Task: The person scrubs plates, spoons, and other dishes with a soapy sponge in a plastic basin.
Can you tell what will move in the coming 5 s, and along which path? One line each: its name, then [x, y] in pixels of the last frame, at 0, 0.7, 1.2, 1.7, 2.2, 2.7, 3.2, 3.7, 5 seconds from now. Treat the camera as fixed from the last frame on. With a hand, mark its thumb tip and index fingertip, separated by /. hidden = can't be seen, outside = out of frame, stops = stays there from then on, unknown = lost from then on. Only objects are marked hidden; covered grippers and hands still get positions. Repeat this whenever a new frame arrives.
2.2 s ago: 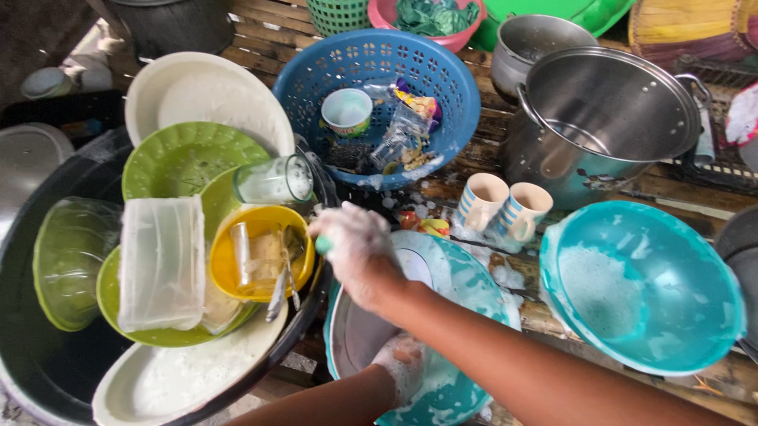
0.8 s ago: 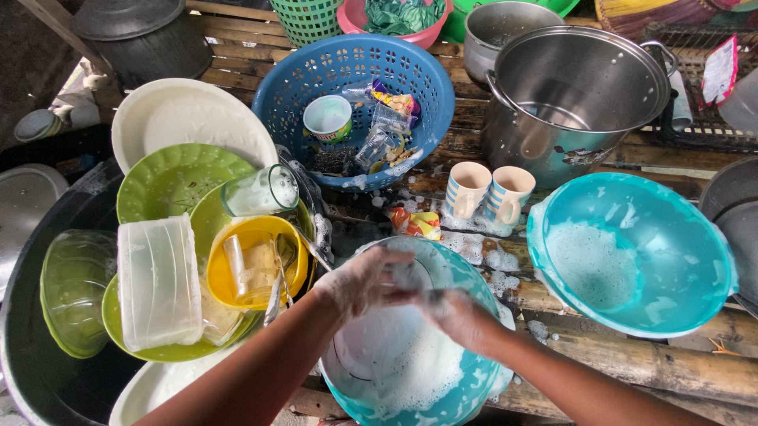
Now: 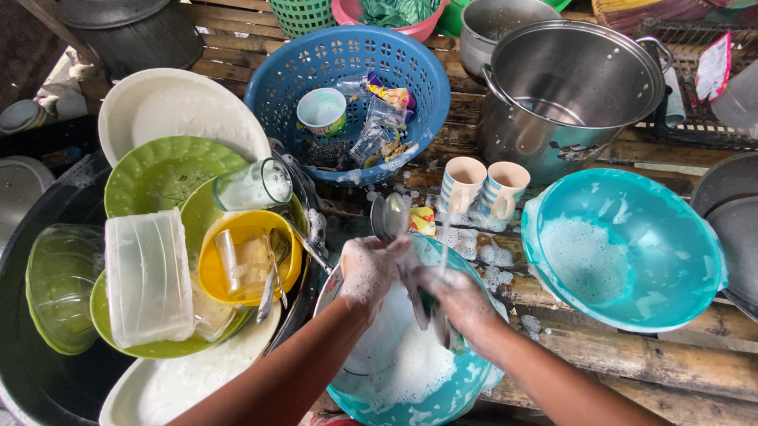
white plate with floral rim: [371, 325] [371, 325] [371, 325] [371, 325] [371, 325] [371, 325] [371, 325] [371, 325] [341, 309]
green soapy sponge: hidden [476, 286] [455, 261] [435, 236] [432, 224] hidden hidden hidden [272, 225]
bunch of metal spoons: [403, 258] [403, 270] [417, 244] [421, 269] [421, 285] [386, 285] [442, 282] [394, 237] [207, 223]
left hand: [405, 238]/[398, 247] [393, 270]/[404, 283] [427, 262]/[436, 272] [418, 278]/[420, 290] [431, 259]/[435, 275] [414, 246]/[428, 262] [436, 242]/[456, 236] [377, 206]/[396, 199] [344, 279]/[343, 276]
right hand: [423, 275]/[414, 290] [437, 259]/[443, 269] [391, 224]/[383, 241] [449, 177]/[441, 194] [431, 192]/[426, 213] [428, 212]/[428, 219] [430, 219]/[437, 218] [402, 207]/[402, 214] [250, 216]/[253, 217]

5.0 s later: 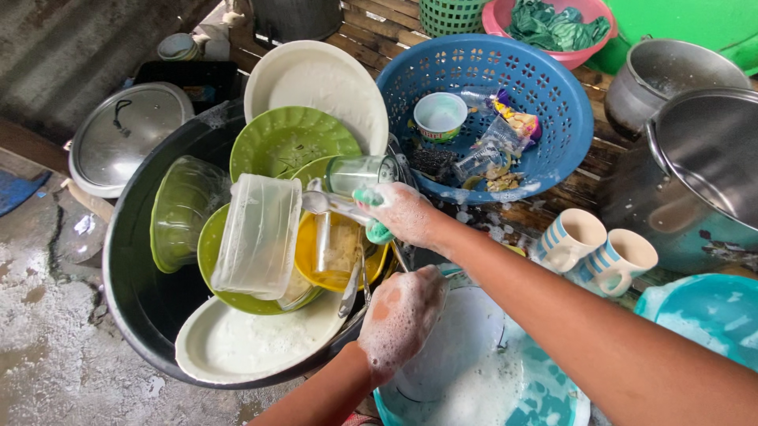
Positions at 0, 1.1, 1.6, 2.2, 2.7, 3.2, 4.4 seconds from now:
white plate with floral rim: [448, 337] [564, 342] [637, 319] [678, 355] [629, 316] [605, 312] [611, 359]
green soapy sponge: [374, 218] [526, 309] [529, 275] [533, 230] hidden hidden hidden
bunch of metal spoons: [335, 207] [364, 244] stops
left hand: [439, 297]/[437, 294] [498, 283]/[479, 251] [518, 262]/[532, 230] [510, 232]/[525, 263] [473, 210]/[485, 224] [466, 213]/[475, 222] [498, 269]/[482, 234]
right hand: [357, 204]/[357, 205] [527, 332]/[535, 276] [511, 335]/[507, 317] [519, 232]/[521, 212] [489, 276]/[482, 254] [503, 299]/[491, 264] [517, 250]/[513, 222]

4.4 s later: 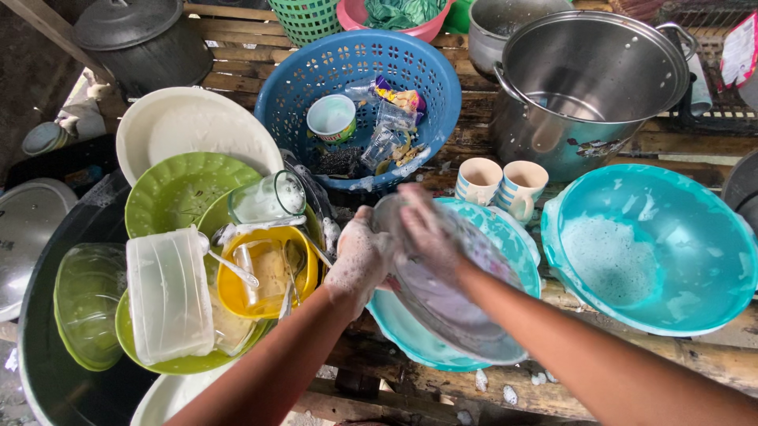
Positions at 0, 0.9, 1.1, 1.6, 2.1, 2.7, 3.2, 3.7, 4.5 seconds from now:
white plate with floral rim: [450, 278] [409, 223] [393, 227] [415, 237] [452, 253] [442, 258] [443, 233] [441, 244] [440, 245]
green soapy sponge: hidden hidden [455, 272] [442, 321] [476, 212] [489, 184] [504, 151] [439, 151] [434, 163]
left hand: [392, 239]/[376, 213] [349, 188]/[362, 191] [363, 187]/[369, 198] [387, 201]/[395, 208] [424, 240]/[423, 237] [426, 220]/[427, 208] [426, 218]/[420, 169] [426, 214]/[411, 203] [422, 220]/[407, 210]
right hand: [409, 216]/[405, 194] [489, 229]/[491, 234] [440, 278]/[445, 254] [438, 322]/[422, 303] [462, 162]/[480, 157] [477, 170]/[463, 160] [478, 131]/[467, 132] [444, 144]/[423, 134] [439, 162]/[428, 133]

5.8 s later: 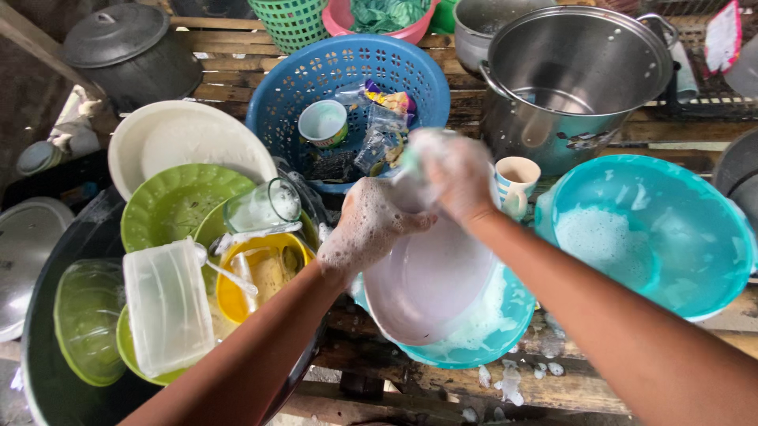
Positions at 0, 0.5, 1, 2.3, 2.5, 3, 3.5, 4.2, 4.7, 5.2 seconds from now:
white plate with floral rim: [431, 254] [419, 223] [426, 227] [393, 236] [395, 220] [473, 247] [453, 238] [412, 245] [391, 209] [405, 222]
green soapy sponge: [411, 160] [407, 184] [403, 179] [458, 315] [435, 349] [435, 199] [441, 213] [449, 232] [417, 216] [445, 259]
left hand: [434, 221]/[419, 210] [377, 178]/[375, 173] [382, 147]/[388, 168] [352, 209]/[356, 191] [359, 196]/[360, 186] [399, 179]/[408, 198] [387, 188]/[383, 200] [341, 191]/[352, 194] [332, 164]/[366, 182] [344, 166]/[358, 177]
right hand: [434, 152]/[431, 151] [411, 214]/[408, 185] [416, 163]/[411, 145] [457, 315]/[457, 296] [419, 329]/[414, 308] [444, 179]/[450, 172] [407, 243]/[406, 220] [426, 235]/[430, 213] [414, 257]/[418, 236] [480, 223]/[489, 218]

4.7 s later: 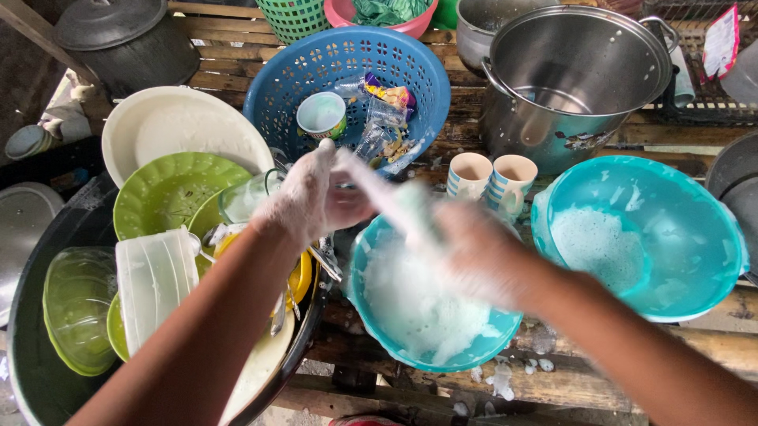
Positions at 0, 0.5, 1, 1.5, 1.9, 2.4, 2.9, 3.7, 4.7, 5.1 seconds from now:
white plate with floral rim: [391, 204] [405, 217] [385, 238] [446, 245] [446, 264] [442, 246] [427, 260] [414, 188] [433, 207] [445, 214]
green soapy sponge: [418, 211] [444, 255] [461, 282] [408, 198] hidden hidden hidden hidden [483, 177] [532, 202]
left hand: [332, 157]/[366, 176] [344, 159]/[358, 171] [371, 190]/[374, 195] [405, 180]/[415, 182] [427, 211]/[429, 216] [430, 206]/[426, 210] [422, 233]/[412, 217] [379, 158]/[377, 162] [347, 142]/[374, 163] [340, 232]/[386, 240]
right hand: [414, 252]/[418, 231] [479, 220]/[488, 215] [433, 310]/[436, 283] [426, 193]/[423, 177] [442, 179]/[438, 160] [496, 160]/[486, 177] [421, 167]/[408, 161] [494, 148]/[481, 164] [492, 143]/[489, 171] [561, 145]/[564, 161]

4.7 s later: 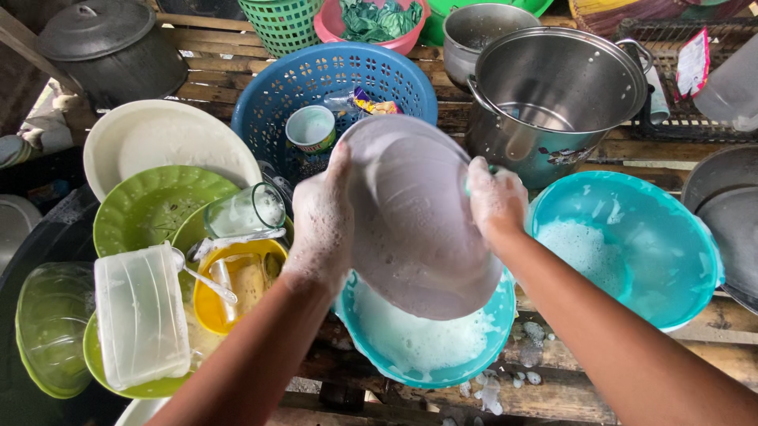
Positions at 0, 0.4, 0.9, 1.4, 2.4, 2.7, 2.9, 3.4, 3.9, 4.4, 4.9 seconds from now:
white plate with floral rim: [420, 217] [432, 223] [383, 287] [425, 238] [427, 251] [400, 236] [433, 195] [416, 224] [397, 219] [391, 211] [369, 174]
green soapy sponge: [470, 187] [518, 213] [450, 289] [369, 204] [415, 177] [381, 279] [486, 175] hidden hidden hidden hidden
left hand: [335, 150]/[362, 172] [327, 240]/[373, 249] [356, 258]/[357, 257] [339, 191]/[352, 196] [348, 190]/[352, 202] [328, 189]/[346, 192] [346, 182]/[366, 205] [346, 185]/[360, 199] [340, 164]/[363, 175] [350, 156]/[360, 174] [331, 148]/[346, 145]
right hand: [480, 154]/[476, 181] [546, 157]/[549, 173] [424, 290]/[438, 295] [410, 203]/[399, 183] [397, 188]/[404, 159] [362, 258]/[372, 253] [456, 193]/[452, 170] [423, 214]/[411, 198] [387, 193]/[370, 172] [398, 193]/[392, 163] [435, 209]/[427, 201]

